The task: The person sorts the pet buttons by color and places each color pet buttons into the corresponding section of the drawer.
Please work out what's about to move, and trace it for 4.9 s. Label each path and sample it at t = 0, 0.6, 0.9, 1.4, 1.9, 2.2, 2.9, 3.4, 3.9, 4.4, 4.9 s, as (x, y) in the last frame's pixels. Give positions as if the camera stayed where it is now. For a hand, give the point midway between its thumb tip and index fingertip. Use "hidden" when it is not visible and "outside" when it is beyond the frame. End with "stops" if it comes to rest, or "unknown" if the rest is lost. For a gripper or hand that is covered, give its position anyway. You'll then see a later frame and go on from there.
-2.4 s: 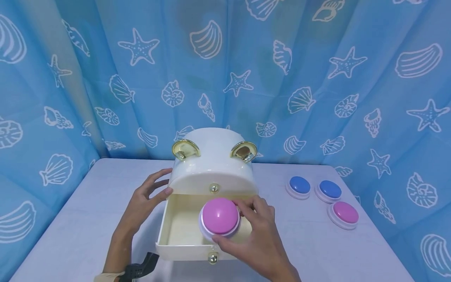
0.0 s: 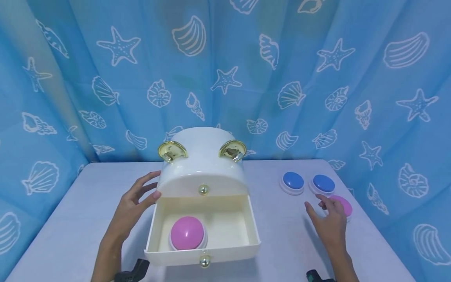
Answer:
pink pet button: (341, 207) (338, 206) (338, 207) (336, 209) (319, 207) (301, 208) (280, 210) (253, 216) (224, 228) stops
right hand: (311, 197) (338, 202) (340, 206) (339, 207) (322, 206) (304, 207) (283, 207) (257, 211) (246, 214) (228, 265) (204, 263)

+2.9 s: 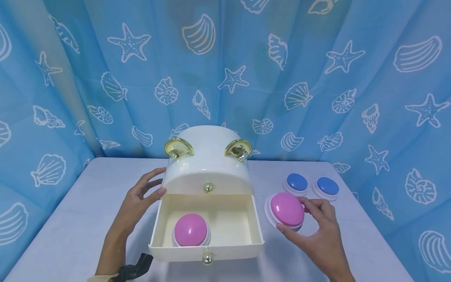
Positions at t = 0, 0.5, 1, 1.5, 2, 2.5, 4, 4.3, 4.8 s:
pink pet button: (285, 211) (259, 215) (230, 226) (230, 226) (230, 226) (230, 226) (230, 226) (230, 226) hidden
white rectangular drawer with gold knob: (207, 227) (207, 227) (207, 227) (207, 227) (208, 227) (209, 223) (209, 208) (209, 204) (208, 202)
right hand: (288, 207) (262, 211) (251, 214) (232, 264) (208, 260) (211, 249) (211, 221) (211, 215) (211, 209)

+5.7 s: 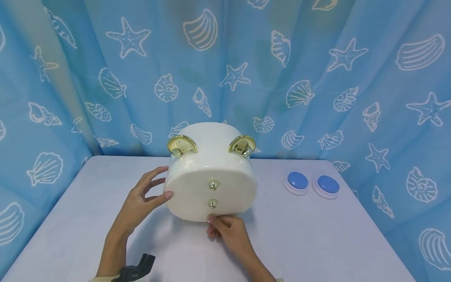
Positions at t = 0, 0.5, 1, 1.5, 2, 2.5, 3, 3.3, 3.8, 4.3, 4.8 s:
white curved drawer with gold knob: (211, 216) (211, 217) (211, 222) (211, 230) (213, 234) stops
right hand: (213, 219) (212, 225) (213, 240) (215, 253) (216, 264) (216, 271) (266, 247) (294, 207) (302, 187) (300, 183) (299, 188)

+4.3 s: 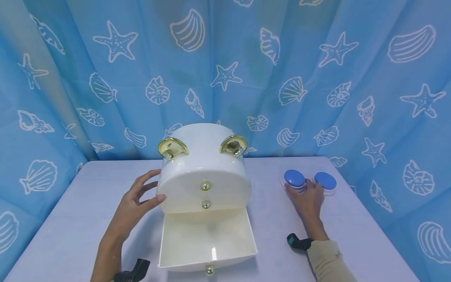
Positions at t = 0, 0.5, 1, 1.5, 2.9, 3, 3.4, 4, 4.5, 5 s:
blue pet button: (294, 180) (291, 186) (281, 205) (272, 215) (208, 244) stops
right hand: (297, 181) (295, 186) (286, 205) (277, 216) (265, 217) (272, 214) (292, 205) (307, 195) (317, 190) (326, 186)

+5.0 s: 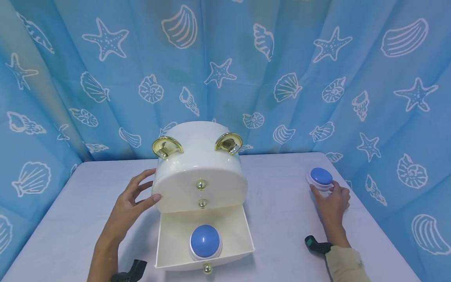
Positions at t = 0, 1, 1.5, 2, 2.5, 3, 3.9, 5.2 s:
blue pet button: (321, 178) (324, 179) (324, 181) (323, 181) (320, 184) (319, 185) (316, 189) (314, 191)
right hand: (322, 182) (327, 178) (327, 180) (326, 181) (323, 184) (322, 185) (320, 188) (317, 191)

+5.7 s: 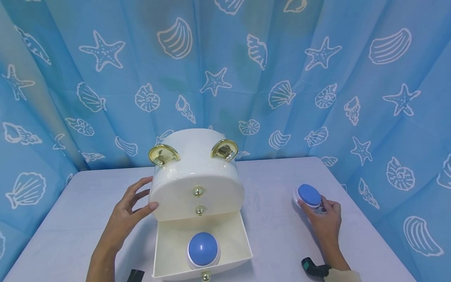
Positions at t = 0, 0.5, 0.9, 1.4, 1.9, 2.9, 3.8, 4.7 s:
blue pet button: (308, 197) (305, 198) (303, 200) (301, 202) (299, 204) (293, 206) (288, 211) (284, 216)
right hand: (311, 196) (309, 198) (306, 200) (304, 201) (301, 203) (296, 205) (291, 210) (287, 214)

